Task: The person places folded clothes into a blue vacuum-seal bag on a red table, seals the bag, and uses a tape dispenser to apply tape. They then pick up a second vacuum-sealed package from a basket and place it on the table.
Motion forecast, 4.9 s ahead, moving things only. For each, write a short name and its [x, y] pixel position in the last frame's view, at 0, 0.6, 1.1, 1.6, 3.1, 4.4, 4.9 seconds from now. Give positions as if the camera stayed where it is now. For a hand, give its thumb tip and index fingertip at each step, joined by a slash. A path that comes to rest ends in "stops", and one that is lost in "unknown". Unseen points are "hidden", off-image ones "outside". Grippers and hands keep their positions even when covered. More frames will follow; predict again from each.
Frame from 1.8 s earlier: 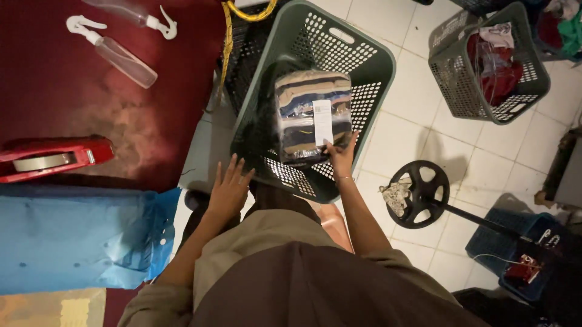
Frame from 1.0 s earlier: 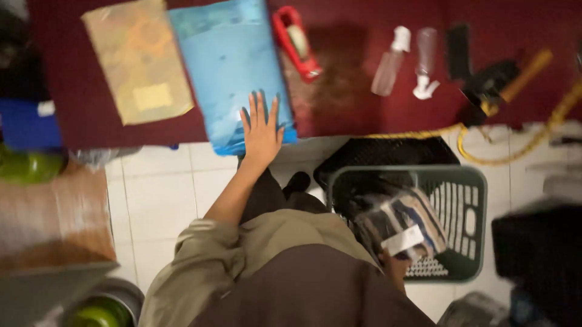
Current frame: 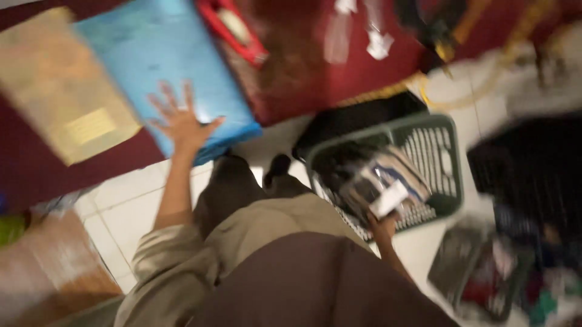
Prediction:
clear plastic package of folded clothes: [386, 186] [386, 186] [386, 186] [386, 186] [386, 186] [334, 172] [380, 162]
pack of blue plastic bags: [168, 73] [168, 73] [168, 73] [165, 45] [119, 61] hidden hidden
left hand: [227, 120]/[185, 81] [217, 105]/[178, 62] [213, 99]/[168, 61] [134, 75]/[123, 75] [106, 32]/[66, 13] [336, 117]/[334, 132] [367, 100]/[364, 105]
right hand: [368, 213]/[393, 208] [360, 214]/[384, 197] [357, 216]/[380, 195] [330, 143]/[330, 135] [205, 102]/[202, 98] [358, 190]/[354, 188] [382, 148]/[373, 144]

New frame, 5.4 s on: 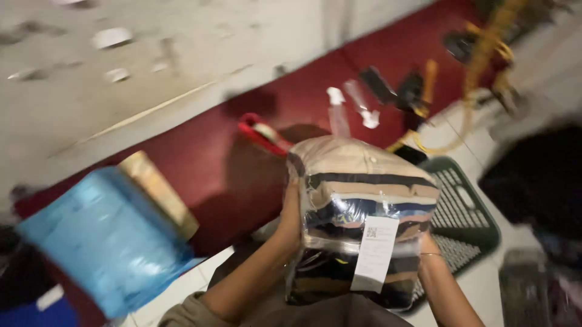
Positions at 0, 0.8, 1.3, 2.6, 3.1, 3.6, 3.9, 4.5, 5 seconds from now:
clear plastic package of folded clothes: [359, 223] [187, 227] [181, 213] [133, 213] [127, 222] [125, 230] [130, 239] [156, 227] [152, 230]
red tape dispenser: [264, 134] [264, 134] [264, 134] [264, 134] [262, 144] [269, 139] [272, 135] [276, 148] [254, 142]
left hand: [293, 179]/[320, 176] [107, 249]/[138, 220] [109, 241]/[134, 217] [156, 215]/[130, 193] [160, 215]/[129, 194] [157, 219]/[139, 194] [156, 222]/[134, 199] [116, 220]/[90, 219] [89, 247]/[98, 223]
right hand: [372, 217]/[356, 217] [252, 154]/[238, 172] [228, 139]/[216, 159] [177, 193]/[166, 155] [252, 145]/[246, 122] [257, 138]/[243, 124] [268, 141]/[266, 116] [245, 118]/[245, 96] [179, 145]/[167, 126]

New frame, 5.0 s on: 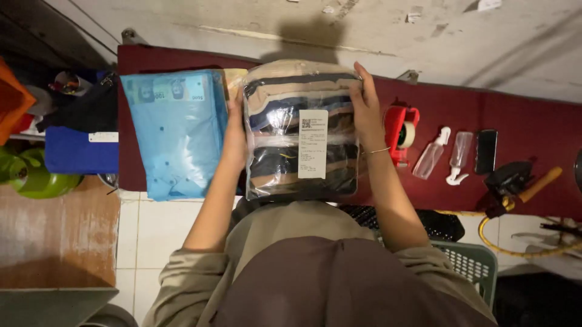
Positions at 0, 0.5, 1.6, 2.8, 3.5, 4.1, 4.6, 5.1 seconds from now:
clear plastic package of folded clothes: [301, 132] [301, 128] [306, 138] [301, 170] [302, 176] [282, 130] [276, 117] [291, 118]
left hand: [233, 101]/[240, 88] [263, 167]/[241, 140] [272, 178]/[241, 154] [231, 130]/[253, 132] [239, 160]/[256, 163] [233, 111]/[223, 103] [288, 92]/[281, 63] [291, 88]/[290, 60]
right hand: [351, 84]/[356, 62] [350, 89]/[359, 69] [353, 123]/[357, 115] [372, 127]/[358, 131] [327, 92]/[314, 90] [332, 60]/[317, 52] [290, 105]/[298, 77] [298, 94]/[307, 68]

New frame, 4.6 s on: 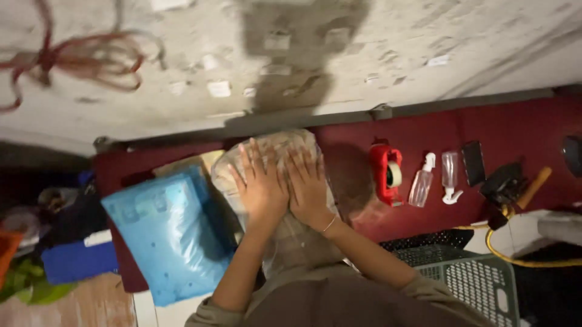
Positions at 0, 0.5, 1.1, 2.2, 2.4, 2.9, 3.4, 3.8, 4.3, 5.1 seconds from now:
clear plastic package of folded clothes: [277, 195] [291, 189] [277, 173] [300, 181] [301, 185] [300, 183] [295, 187] [293, 188] [294, 175] [310, 176]
pack of blue plastic bags: [171, 234] [171, 234] [171, 234] [214, 208] [216, 207] [210, 207] [208, 207] [206, 191] stops
left hand: [283, 170]/[270, 146] [284, 161]/[276, 137] [258, 211]/[246, 204] [195, 228]/[169, 216] [203, 219]/[168, 212] [246, 235]/[226, 208] [243, 239]/[223, 212] [242, 240]/[221, 212] [247, 231]/[223, 201] [268, 216]/[240, 190]
right hand: [288, 180]/[289, 154] [292, 167]/[294, 142] [339, 199]/[326, 196] [333, 197]/[343, 184] [335, 199]/[343, 186] [335, 200]/[343, 189] [333, 204]/[342, 193] [331, 204]/[341, 194] [331, 195]/[342, 180] [346, 182]/[359, 166]

